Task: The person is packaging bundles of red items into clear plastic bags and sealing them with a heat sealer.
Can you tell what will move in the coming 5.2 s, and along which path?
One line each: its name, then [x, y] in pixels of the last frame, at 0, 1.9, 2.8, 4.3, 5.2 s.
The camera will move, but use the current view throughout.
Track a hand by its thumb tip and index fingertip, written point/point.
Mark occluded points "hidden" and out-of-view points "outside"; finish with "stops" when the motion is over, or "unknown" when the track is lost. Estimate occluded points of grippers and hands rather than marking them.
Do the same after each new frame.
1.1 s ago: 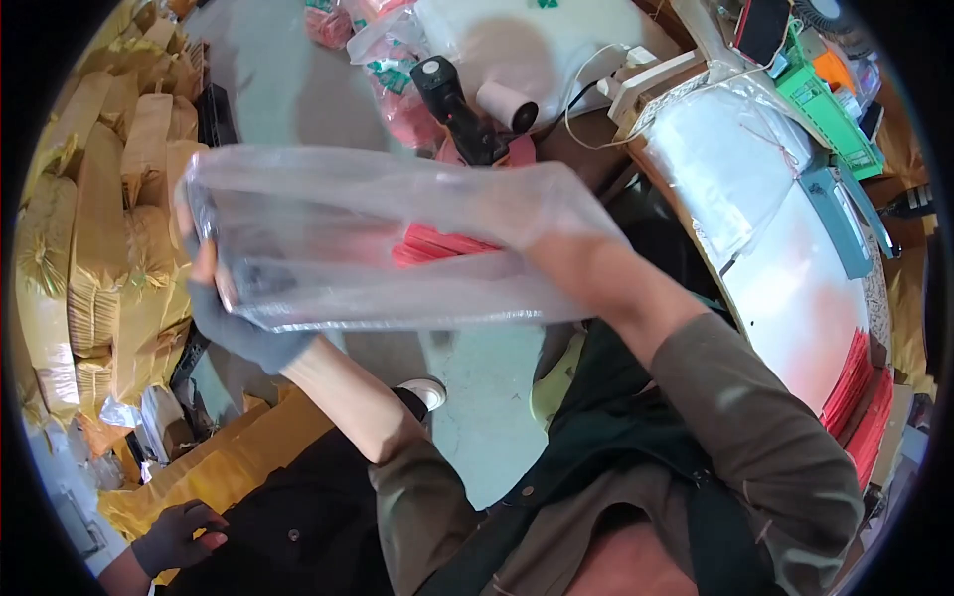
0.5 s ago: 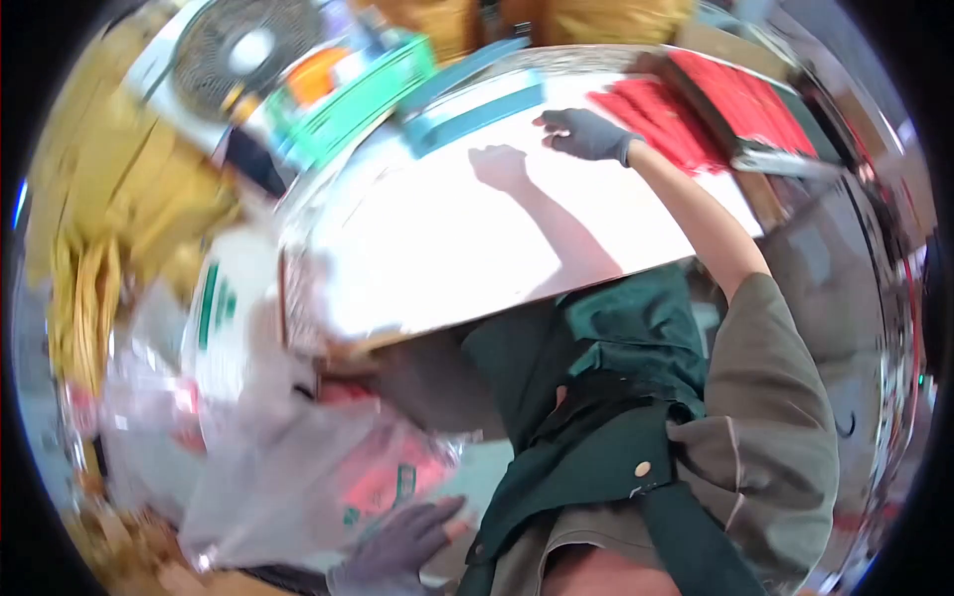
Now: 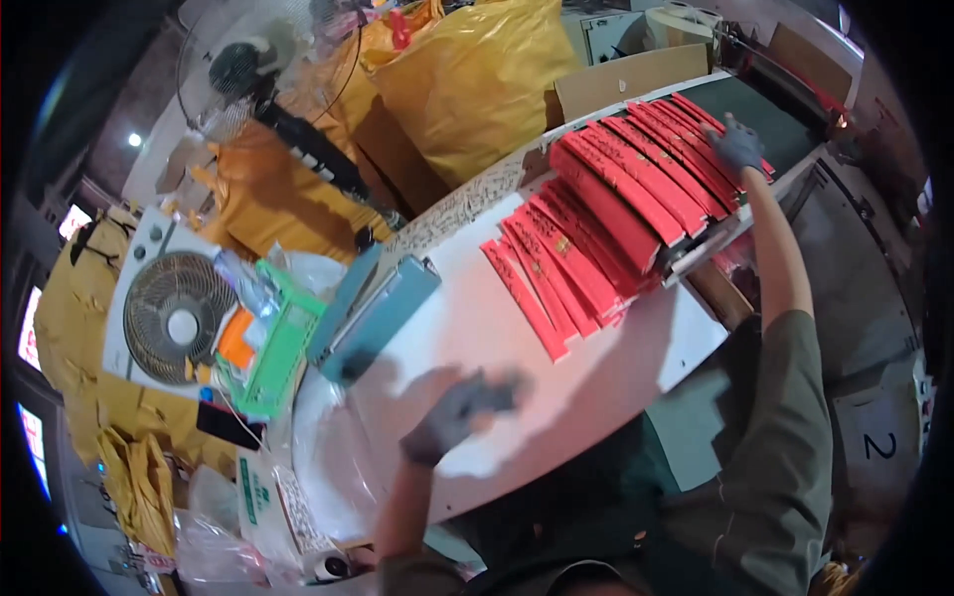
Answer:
bundle of red paper sleeves: [604, 223] [520, 446] [524, 506] [407, 477] [434, 355]
small clear plastic bag: hidden hidden [344, 463] [370, 512] [419, 346]
left hand: [500, 426]/[509, 372] [541, 478]/[436, 387] [377, 479]/[382, 479] [369, 436]/[344, 419] [386, 328]/[390, 318]
right hand: [704, 125]/[728, 115] [499, 482]/[457, 406] [441, 473]/[437, 470] [403, 431]/[380, 392] [379, 249]/[387, 243]

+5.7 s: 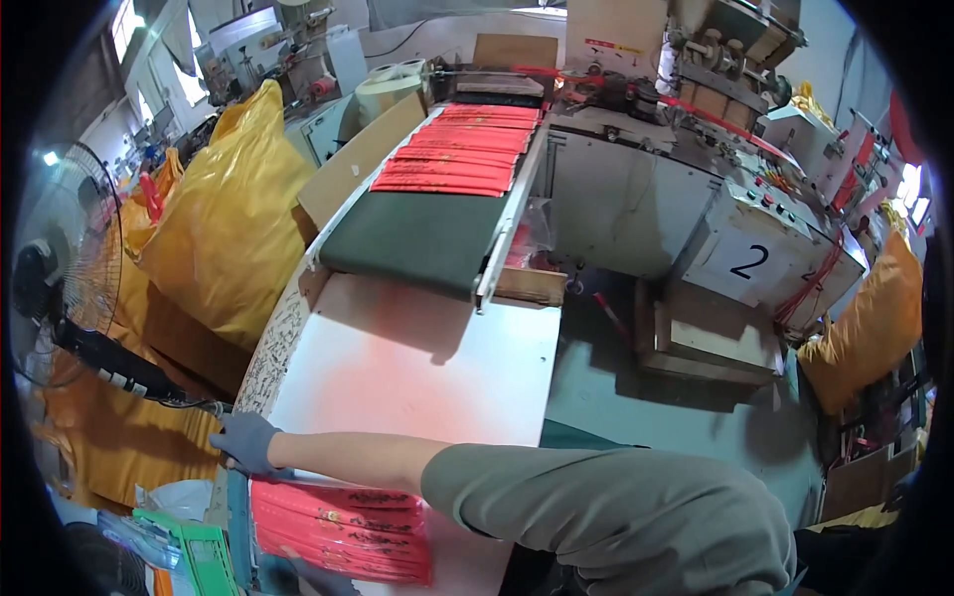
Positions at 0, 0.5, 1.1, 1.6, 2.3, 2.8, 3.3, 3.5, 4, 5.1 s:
bundle of red paper sleeves: [340, 529] [373, 569] [370, 580] stops
small clear plastic bag: [335, 529] [367, 565] [363, 577] stops
bundle of red paper sleeves: [455, 152] [455, 152] [455, 152] [455, 152] [422, 227] [420, 238] [387, 373] [390, 376] [516, 524] [555, 563]
teal heat sealer with hinged arm: [246, 529] [259, 511] stops
left hand: [283, 548]/[298, 522] [327, 562]/[286, 558] [381, 432]/[352, 433] [384, 432]/[358, 431] [366, 429]/[343, 428] [385, 389]/[350, 384] [352, 387]/[313, 394] [341, 386]/[312, 397] [498, 522]/[473, 509] [548, 540]/[508, 517]
right hand: [237, 468]/[222, 441] [452, 448]/[432, 421] [464, 444]/[450, 431] [459, 413]/[439, 399] [467, 127]/[486, 117] [444, 156]/[457, 148] [349, 339]/[355, 300] [352, 315]/[372, 294] [523, 507]/[477, 471] [515, 533]/[454, 526]

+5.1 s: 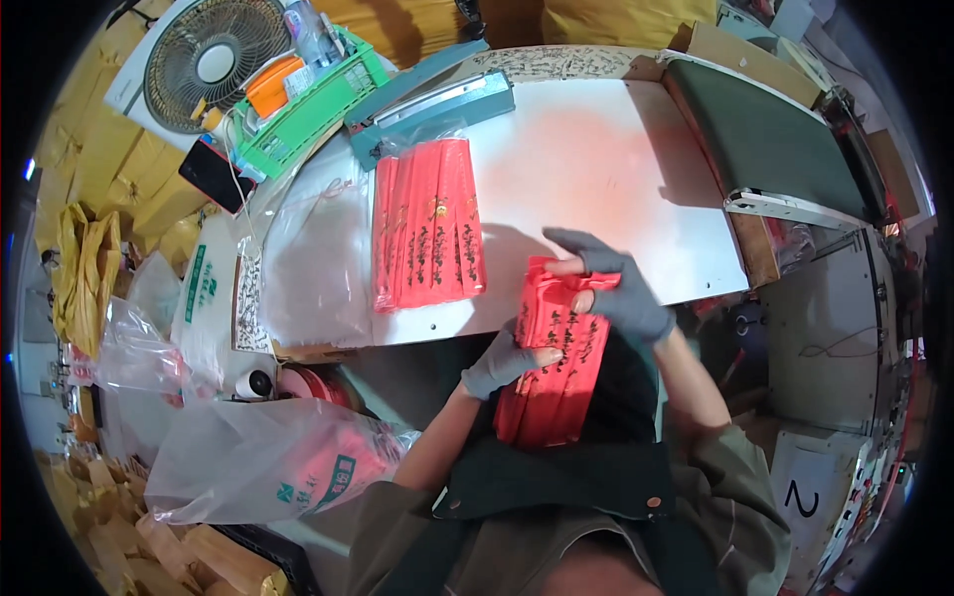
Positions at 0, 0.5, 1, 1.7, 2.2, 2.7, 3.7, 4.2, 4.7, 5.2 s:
bundle of red paper sleeves: [429, 223] [429, 223] [429, 223] [429, 223] [429, 223] [429, 223] [429, 223] [429, 223] [429, 223] [447, 295]
small clear plastic bag: [429, 218] [429, 218] [429, 218] [429, 218] [429, 218] [429, 218] [429, 218] [429, 218] [429, 218] [448, 296]
bundle of red paper sleeves: [555, 358] [523, 376] [520, 369] [548, 362] [555, 363] [559, 350] [524, 199] [473, 162] [479, 175] [442, 226]
small clear plastic bag: hidden [303, 280] [345, 252] [430, 247] [445, 252] [556, 335] [508, 182] [472, 162] [479, 173] [441, 219]
left hand: [558, 354]/[561, 311] [357, 299]/[357, 282] [384, 289]/[391, 293] [484, 281]/[482, 275] [430, 262]/[428, 251] [512, 428]/[506, 417] [515, 185]/[489, 133] [436, 125]/[434, 128] [438, 130]/[441, 126] [411, 200]/[398, 184]
right hand: [572, 306]/[554, 246] [488, 311]/[474, 310] [474, 296]/[456, 288] [513, 286]/[491, 252] [526, 290]/[507, 270] [566, 391]/[554, 360] [495, 116]/[500, 84] [458, 34]/[468, 8] [479, 56]/[488, 52] [480, 203]/[477, 184]

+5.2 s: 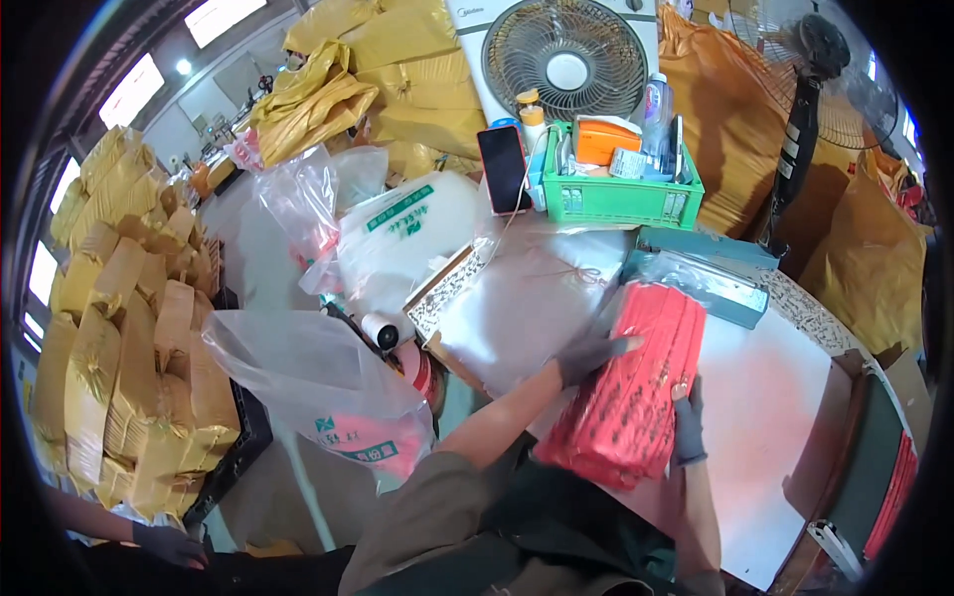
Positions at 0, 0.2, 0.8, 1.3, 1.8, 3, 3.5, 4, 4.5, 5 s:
large clear plastic bag with green print: [328, 387] [328, 387] [335, 402] [287, 396] [318, 384] stops
bundle of red paper sleeves: [596, 432] [552, 466] [252, 322] [322, 416] [331, 404] hidden hidden hidden hidden hidden
small clear plastic bag: [596, 432] [550, 467] [248, 324] [321, 416] [331, 404] hidden hidden hidden hidden hidden
bundle of red paper sleeves: [638, 380] [595, 415] [257, 280] [328, 395] [334, 396] hidden hidden hidden hidden hidden
small clear plastic bag: [641, 372] [598, 406] [256, 278] [328, 395] [334, 396] hidden hidden hidden hidden hidden
roll of labels on blue backing: hidden hidden hidden hidden hidden [512, 306] [467, 454] [500, 450] [461, 394] [589, 423]
white printed label: hidden hidden hidden hidden hidden [482, 312] [410, 478] [354, 472] hidden hidden
white printed label: hidden hidden hidden hidden hidden hidden hidden hidden [427, 409] [571, 445]
left hand: [641, 348]/[637, 320] [591, 366]/[593, 350] [227, 356]/[221, 332] [214, 358]/[210, 333] [231, 349]/[219, 323] [470, 337]/[452, 275] [397, 478]/[392, 456] [359, 474]/[356, 477] [439, 452]/[406, 438] [546, 436]/[553, 418]
right hand: [676, 388]/[683, 365] [647, 415]/[624, 396] [281, 258]/[281, 250] [349, 414]/[350, 396] [325, 376]/[318, 367] [509, 327]/[527, 315] [440, 467]/[428, 466] [454, 465]/[469, 454] [457, 423]/[457, 424] [593, 460]/[596, 449]

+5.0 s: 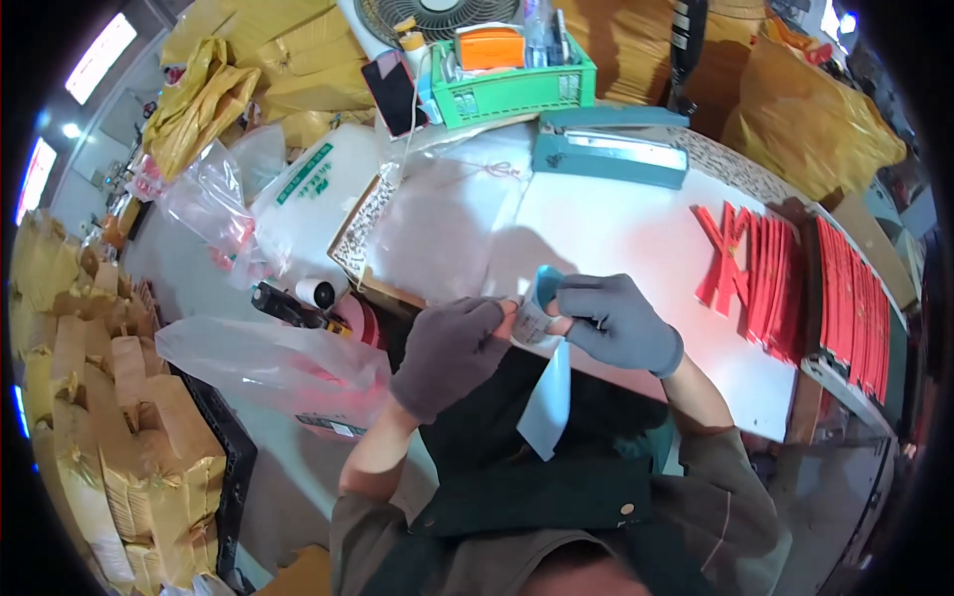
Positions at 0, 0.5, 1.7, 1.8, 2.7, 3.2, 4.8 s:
bundle of red paper sleeves: [790, 291] [790, 291] [790, 291] [790, 291] [742, 273] [641, 385] [555, 397]
roll of labels on blue backing: [543, 305] [488, 43] [198, 139] stops
white printed label: [529, 320] [291, 206] hidden hidden hidden hidden hidden
left hand: [501, 318]/[502, 299] [279, 209]/[278, 206] [385, 95]/[373, 73] [409, 95]/[394, 66] [714, 226]/[703, 205] [641, 379]/[646, 353] [431, 229]/[426, 226]
right hand: [557, 328]/[556, 317] [525, 43]/[527, 37] [409, 235]/[419, 223] [444, 229]/[452, 215] [778, 250]/[793, 264] [670, 381]/[691, 344] [556, 314]/[549, 318]

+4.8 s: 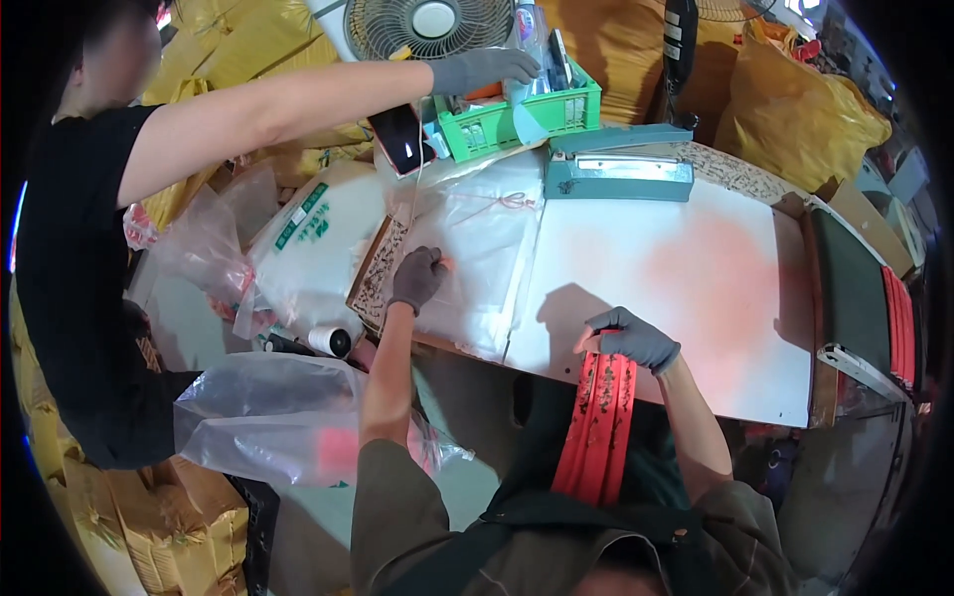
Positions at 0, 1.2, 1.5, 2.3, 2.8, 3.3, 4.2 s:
bundle of red paper sleeves: [596, 425] [606, 437] [612, 433] [690, 297] [666, 326] [644, 258] [623, 261]
small clear plastic bag: [462, 261] [534, 314] [569, 297] [681, 283] [667, 302] [643, 251] [624, 253]
left hand: [445, 266]/[438, 263] [492, 302]/[501, 301] [613, 386]/[604, 376] [692, 232]/[679, 219] [674, 283]/[667, 228] [644, 213]/[637, 208] [602, 261]/[600, 256]
right hand: [588, 344]/[580, 349] [606, 357]/[593, 355] [632, 349]/[627, 302] [806, 282]/[815, 282] [719, 258]/[721, 228] [657, 99]/[676, 77] [684, 184]/[697, 151]

